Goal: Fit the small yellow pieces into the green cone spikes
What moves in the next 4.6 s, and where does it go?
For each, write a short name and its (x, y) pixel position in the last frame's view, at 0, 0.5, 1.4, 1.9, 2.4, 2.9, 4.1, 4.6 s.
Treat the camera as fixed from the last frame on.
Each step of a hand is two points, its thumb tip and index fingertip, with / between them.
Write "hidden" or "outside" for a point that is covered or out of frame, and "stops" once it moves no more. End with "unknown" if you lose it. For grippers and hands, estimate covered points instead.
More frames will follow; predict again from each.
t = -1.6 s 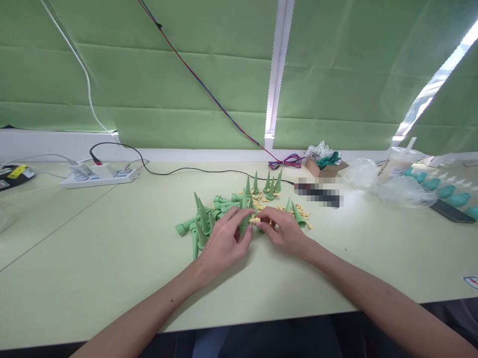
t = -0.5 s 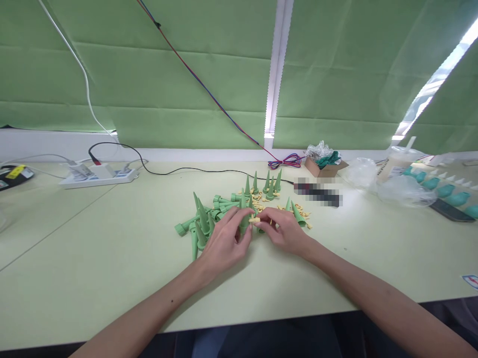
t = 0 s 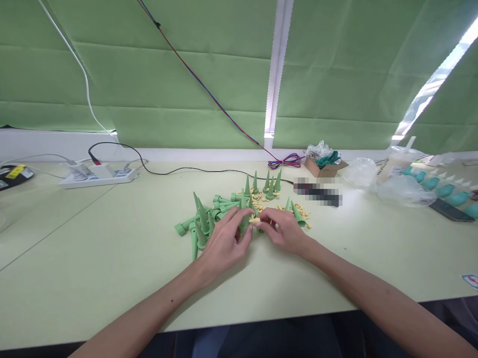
small yellow valve piece: (255, 220) (255, 220) (255, 220) (255, 219) (259, 224) (259, 222) (258, 223) (259, 230)
left hand: (249, 227)/(255, 214) (249, 227)/(256, 214) (249, 228)/(256, 215) (251, 225)/(254, 205) (255, 229)/(257, 206) (254, 227)/(260, 217) (248, 228)/(258, 216) (254, 235)/(253, 200)
right hand: (258, 222)/(261, 227) (258, 224)/(262, 228) (258, 222)/(262, 227) (259, 223)/(263, 225) (259, 227)/(266, 233) (260, 227)/(268, 233) (258, 225)/(266, 235) (261, 218)/(267, 229)

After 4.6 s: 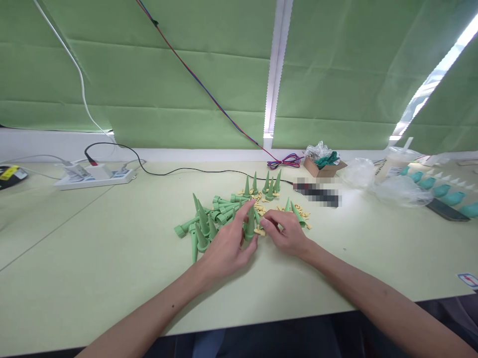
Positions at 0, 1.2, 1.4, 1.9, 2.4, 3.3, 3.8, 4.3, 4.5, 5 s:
green cone spike: (249, 225) (287, 185) (287, 185) (282, 193) stops
green cone spike: (288, 207) (288, 207) (288, 207) (288, 207) (288, 207) (288, 207) (285, 217) (279, 217) (278, 215) (265, 228)
left hand: (254, 237)/(253, 201) (259, 244)/(263, 247) (261, 246)/(265, 249) (262, 248)/(265, 253) (261, 247)/(263, 255) (261, 245)/(259, 256) (260, 245)/(258, 256) (259, 246)/(256, 257) (259, 247)/(256, 257) (255, 226)/(250, 236)
right hand: (262, 220)/(267, 230) (292, 180)/(293, 183) (292, 179)/(293, 184) (285, 184)/(288, 192) (285, 185)/(286, 193) (281, 198)/(288, 204) (276, 207)/(285, 215) (275, 205)/(283, 214) (276, 201)/(283, 211) (263, 215)/(260, 221)

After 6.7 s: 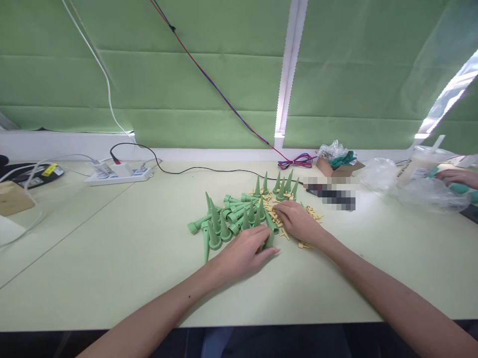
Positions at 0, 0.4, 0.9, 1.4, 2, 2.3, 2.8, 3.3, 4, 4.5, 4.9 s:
green cone spike: (270, 239) (270, 239) (270, 240) (271, 240) (271, 239) (272, 240) (271, 239) (262, 226) (261, 226) (261, 223) (258, 220)
small yellow valve piece: hidden hidden hidden hidden hidden hidden (280, 210) (275, 205) (270, 218) stops
left hand: (277, 249)/(267, 252) (279, 250)/(273, 251) (279, 249)/(264, 254) (280, 251)/(264, 256) (281, 252)/(263, 255) (280, 251)/(263, 255) (279, 250)/(263, 255) (270, 230)/(264, 237) (266, 228)/(270, 230) (266, 224)/(267, 227) (263, 218)/(265, 228)
right hand: (279, 211)/(272, 213) (282, 212)/(272, 212) (282, 212)/(274, 214) (281, 212)/(276, 214) (275, 213)/(275, 217) (275, 214)/(278, 219) (279, 209)/(281, 215) (280, 210)/(278, 214) (274, 224)/(276, 231) (276, 221)/(278, 230) (276, 218)/(274, 210)

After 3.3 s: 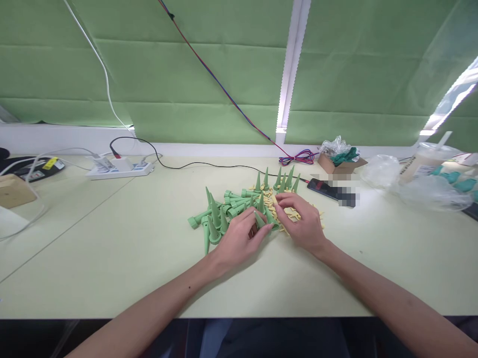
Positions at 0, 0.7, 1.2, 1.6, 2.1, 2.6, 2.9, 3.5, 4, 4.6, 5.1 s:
green cone spike: (261, 222) (261, 221) (261, 218) (258, 215) (256, 213) (256, 216) (258, 219) stops
small yellow valve piece: (275, 201) (270, 213) (272, 210) (271, 211) (271, 211) (269, 214) stops
left hand: (270, 225)/(263, 232) (266, 223)/(270, 226) (266, 220)/(267, 223) (263, 213)/(265, 224) (260, 209)/(262, 219) (260, 210)/(261, 219) (263, 212)/(263, 222) (264, 214)/(264, 223) stops
right hand: (280, 206)/(278, 210) (274, 219)/(276, 226) (276, 216)/(278, 226) (276, 214)/(274, 206) (277, 211)/(274, 214) (274, 214)/(273, 217) (273, 214)/(273, 220) stops

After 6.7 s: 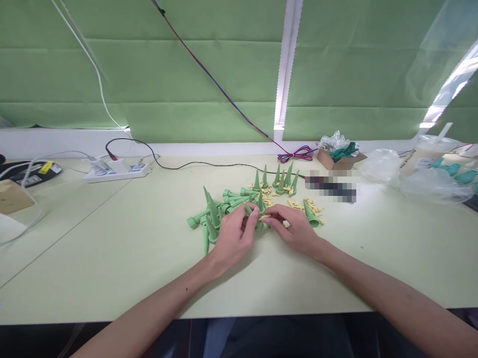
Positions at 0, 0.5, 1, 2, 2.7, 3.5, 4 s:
green cone spike: (254, 217) (253, 217) (256, 219) (261, 214) (267, 226) (272, 211) (270, 219)
small yellow valve piece: (264, 218) (264, 215) (266, 218) (272, 212) (273, 215) (281, 215) (275, 212)
left hand: (257, 212)/(257, 223) (255, 212)/(257, 220) (260, 217)/(260, 225) (245, 214)/(257, 214) (269, 219)/(256, 242) (260, 211)/(257, 226) (266, 217)/(265, 237)
right hand: (266, 219)/(265, 220) (265, 218)/(265, 218) (267, 218)/(273, 227) (275, 208)/(283, 224) (277, 212)/(283, 226) (284, 207)/(287, 221) (277, 210)/(279, 221)

